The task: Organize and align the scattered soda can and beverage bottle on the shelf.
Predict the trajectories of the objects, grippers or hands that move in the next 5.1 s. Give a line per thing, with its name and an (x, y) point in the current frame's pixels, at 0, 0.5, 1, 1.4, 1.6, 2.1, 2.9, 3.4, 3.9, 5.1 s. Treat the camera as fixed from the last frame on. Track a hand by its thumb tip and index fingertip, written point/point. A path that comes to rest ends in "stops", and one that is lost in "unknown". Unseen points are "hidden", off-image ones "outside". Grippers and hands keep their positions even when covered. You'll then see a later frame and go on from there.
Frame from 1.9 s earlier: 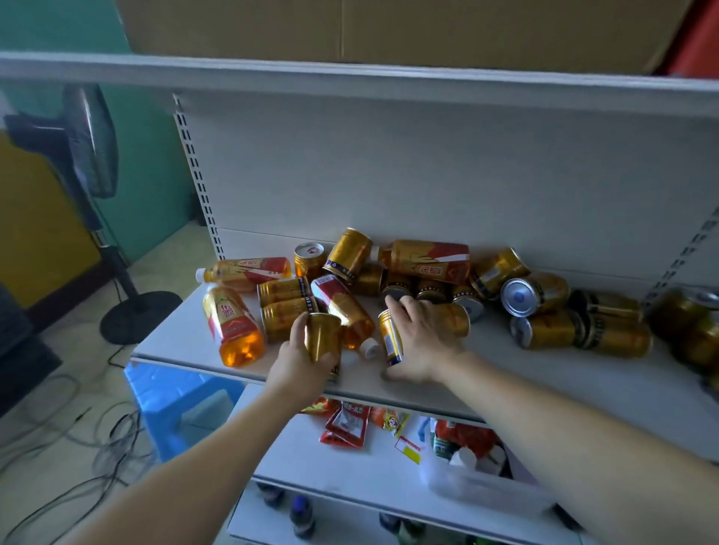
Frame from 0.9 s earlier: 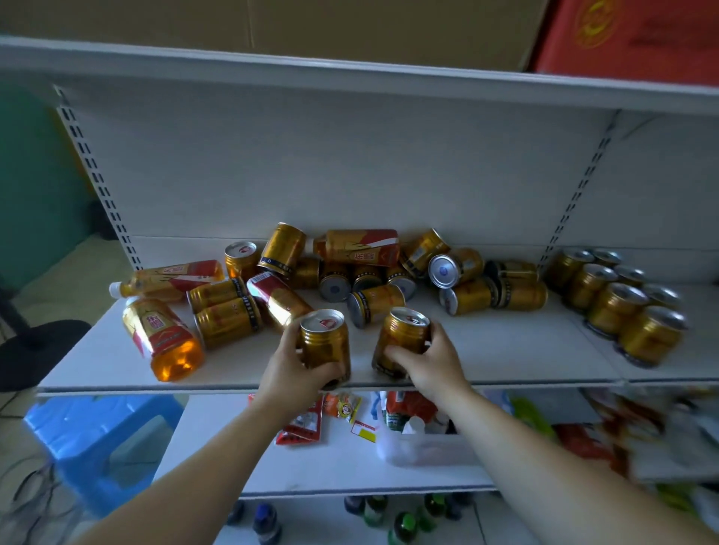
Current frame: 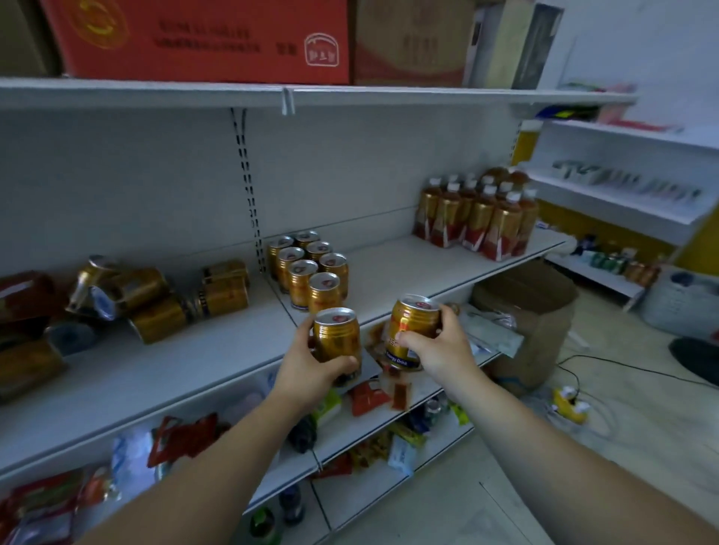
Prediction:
gold soda can: (336, 340) (355, 291) (371, 290) (360, 295) (365, 289) (355, 286) (350, 287) (351, 286) (340, 288) (340, 288)
gold soda can: (412, 330) (408, 279) (394, 265) (395, 269) (392, 272) (373, 271) (335, 245) (334, 239) stops
gold soda can: (129, 292) (129, 292) (129, 292) (129, 292) (129, 292) (129, 292) (129, 292) (129, 292) (129, 292) (113, 301)
left hand: (357, 359)/(328, 313) (376, 306)/(346, 271) (391, 306)/(354, 274) (379, 307)/(340, 286) (376, 298)/(334, 275) (363, 293)/(334, 280) (363, 294)/(331, 279) (364, 293)/(330, 279) (298, 295)/(265, 275) (110, 310)/(78, 285)
right hand: (394, 332)/(416, 304) (393, 282)/(410, 262) (385, 273)/(391, 249) (388, 282)/(388, 256) (385, 288)/(384, 260) (367, 284)/(362, 262) (332, 258)/(338, 238) (329, 245)/(339, 228) (290, 241)/(289, 219) (181, 322)/(172, 288)

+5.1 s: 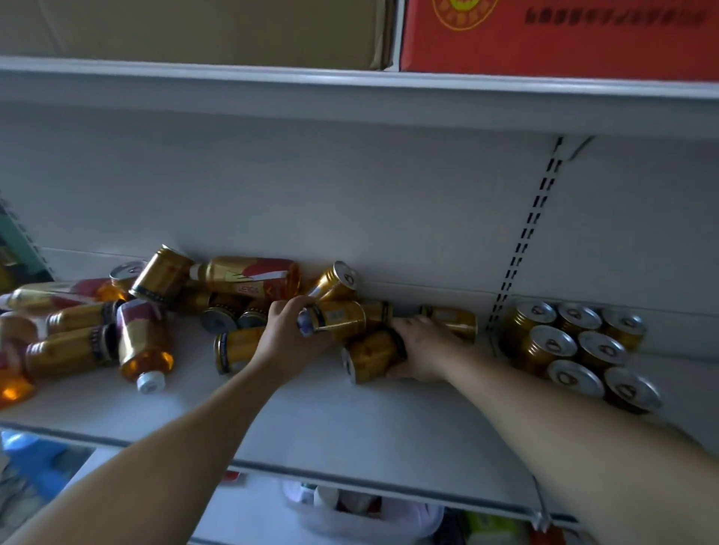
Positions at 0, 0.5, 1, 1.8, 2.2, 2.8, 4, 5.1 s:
gold soda can: (334, 320) (294, 371) (309, 391) (298, 383) (303, 399) (549, 526) outside (665, 406)
gold soda can: (373, 354) (354, 365) (371, 398) (392, 421) (391, 419) outside outside (715, 396)
left hand: (328, 332)/(313, 293) (295, 377)/(291, 324) (307, 416)/(303, 365) (303, 427)/(293, 363) (313, 442)/(299, 378) outside/(559, 481) outside (705, 416)/(665, 352)
right hand: (383, 372)/(387, 321) (360, 385)/(367, 332) (351, 406)/(393, 351) (390, 455)/(416, 396) (367, 425)/(407, 392) outside outside (708, 412)/outside

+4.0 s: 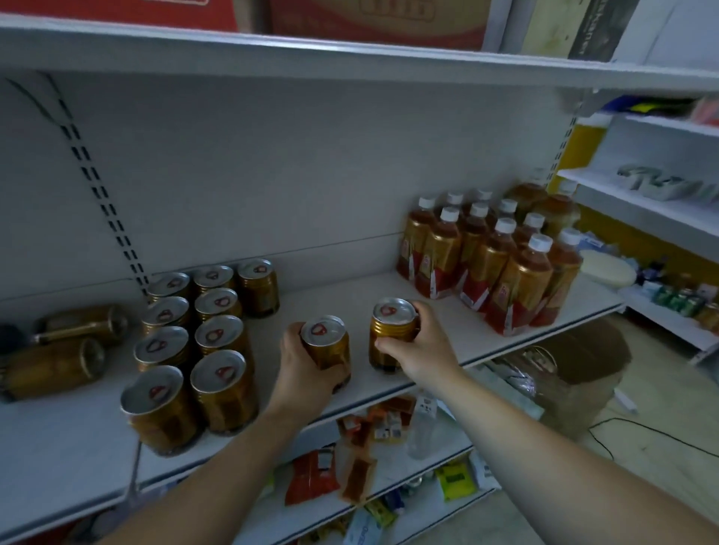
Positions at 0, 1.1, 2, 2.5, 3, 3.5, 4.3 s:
gold soda can: (325, 349) (274, 333) (266, 318) (263, 312) (264, 302) stops
gold soda can: (393, 333) (319, 307) (295, 279) (295, 278) stops
gold soda can: (54, 367) (54, 367) (54, 367) (54, 367) (54, 367) (46, 369) (52, 385)
left hand: (346, 371)/(313, 329) (289, 327)/(269, 285) (268, 299)/(243, 270) (270, 294)/(237, 257) (109, 377)/(60, 342) outside (4, 406)/(9, 348)
right hand: (375, 339)/(395, 304) (311, 320)/(320, 286) (288, 293)/(292, 264) (284, 266)/(299, 238) (137, 306)/(158, 266) (15, 391)/(47, 341) (65, 342)/(80, 308)

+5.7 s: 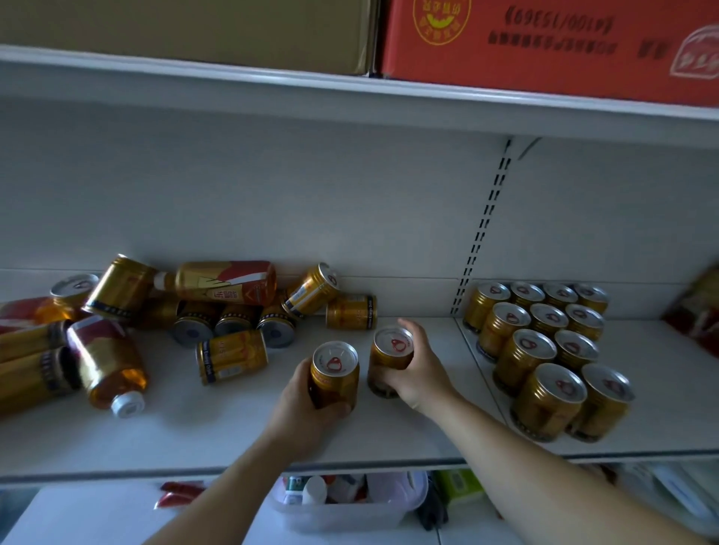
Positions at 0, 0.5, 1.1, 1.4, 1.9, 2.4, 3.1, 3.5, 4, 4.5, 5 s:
gold soda can: (334, 374) (365, 400) (685, 460) outside (654, 404) (638, 395) (586, 363) (586, 364) (573, 351) stops
gold soda can: (391, 360) (434, 395) outside outside outside (678, 369) (629, 339) (613, 331) (617, 336) stops
left hand: (354, 412)/(332, 363) (384, 436)/(362, 380) outside/(696, 424) outside (709, 436)/(663, 378) (695, 416)/(648, 365) (620, 363)/(596, 320) (620, 364)/(595, 321) (623, 348)/(580, 309) (478, 407)/(429, 363) (304, 405)/(262, 368)
right hand: (366, 372)/(395, 320) (408, 412)/(437, 378) outside outside outside (671, 388)/(676, 348) (626, 360)/(617, 327) (607, 352)/(604, 320) (632, 311)/(611, 273) (491, 334)/(470, 283) (348, 324)/(346, 278)

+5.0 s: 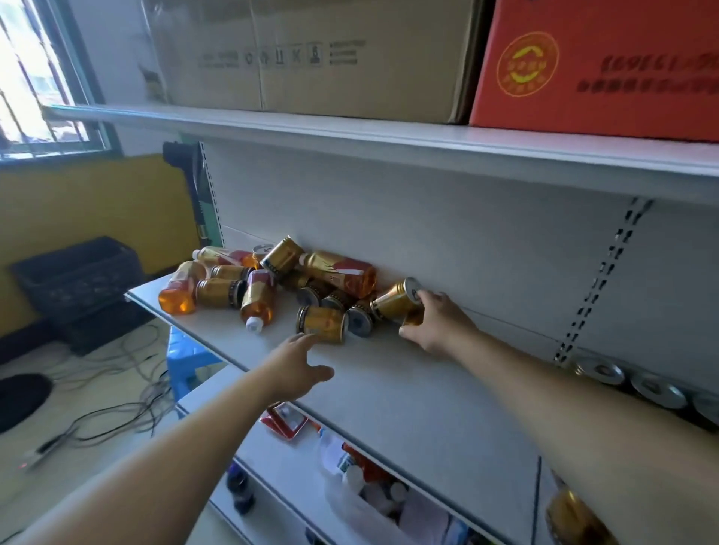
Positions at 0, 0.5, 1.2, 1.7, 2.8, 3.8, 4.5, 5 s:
gold soda can: (321, 324) (329, 325) (355, 358) (376, 368) outside outside outside outside
gold soda can: (395, 300) (396, 305) (403, 379) (410, 382) outside outside outside outside
left hand: (333, 367)/(322, 331) (327, 337)/(337, 292) (343, 380)/(352, 342) (367, 395)/(375, 351) outside outside outside outside
right hand: (397, 328)/(417, 293) (396, 321)/(414, 284) (387, 377)/(431, 353) (384, 387)/(422, 367) outside outside outside outside

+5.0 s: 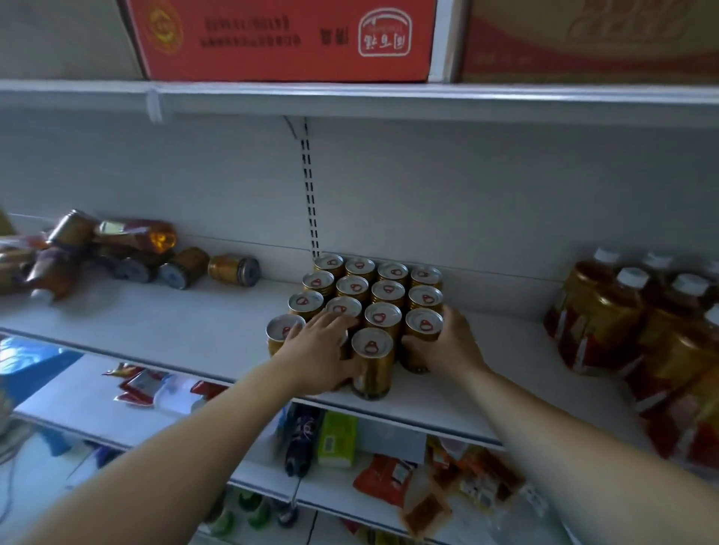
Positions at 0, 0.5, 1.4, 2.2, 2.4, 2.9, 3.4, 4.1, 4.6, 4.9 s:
gold soda can: (184, 267) (184, 267) (184, 267) (171, 286) (153, 295) (177, 310) (283, 321) (299, 259) (326, 241) (330, 242)
gold soda can: (234, 270) (234, 270) (227, 268) (213, 289) (193, 302) (212, 337) (407, 394) (424, 373) stops
left hand: (369, 359)/(360, 308) (194, 333)/(190, 296) (158, 281)/(149, 258) (159, 289)/(166, 256) (134, 299)/(139, 266) (155, 300)/(175, 286) (280, 339)/(274, 286) (301, 267)/(286, 234) (330, 251)/(321, 225) (329, 252)/(321, 235)
right hand: (400, 341)/(418, 316) (239, 282)/(267, 247) (204, 277)/(223, 251) (176, 285)/(216, 253) (151, 297)/(190, 269) (169, 319)/(199, 295) (362, 379)/(411, 354) (390, 377)/(426, 343) (396, 383)/(430, 345) (387, 382)/(424, 346)

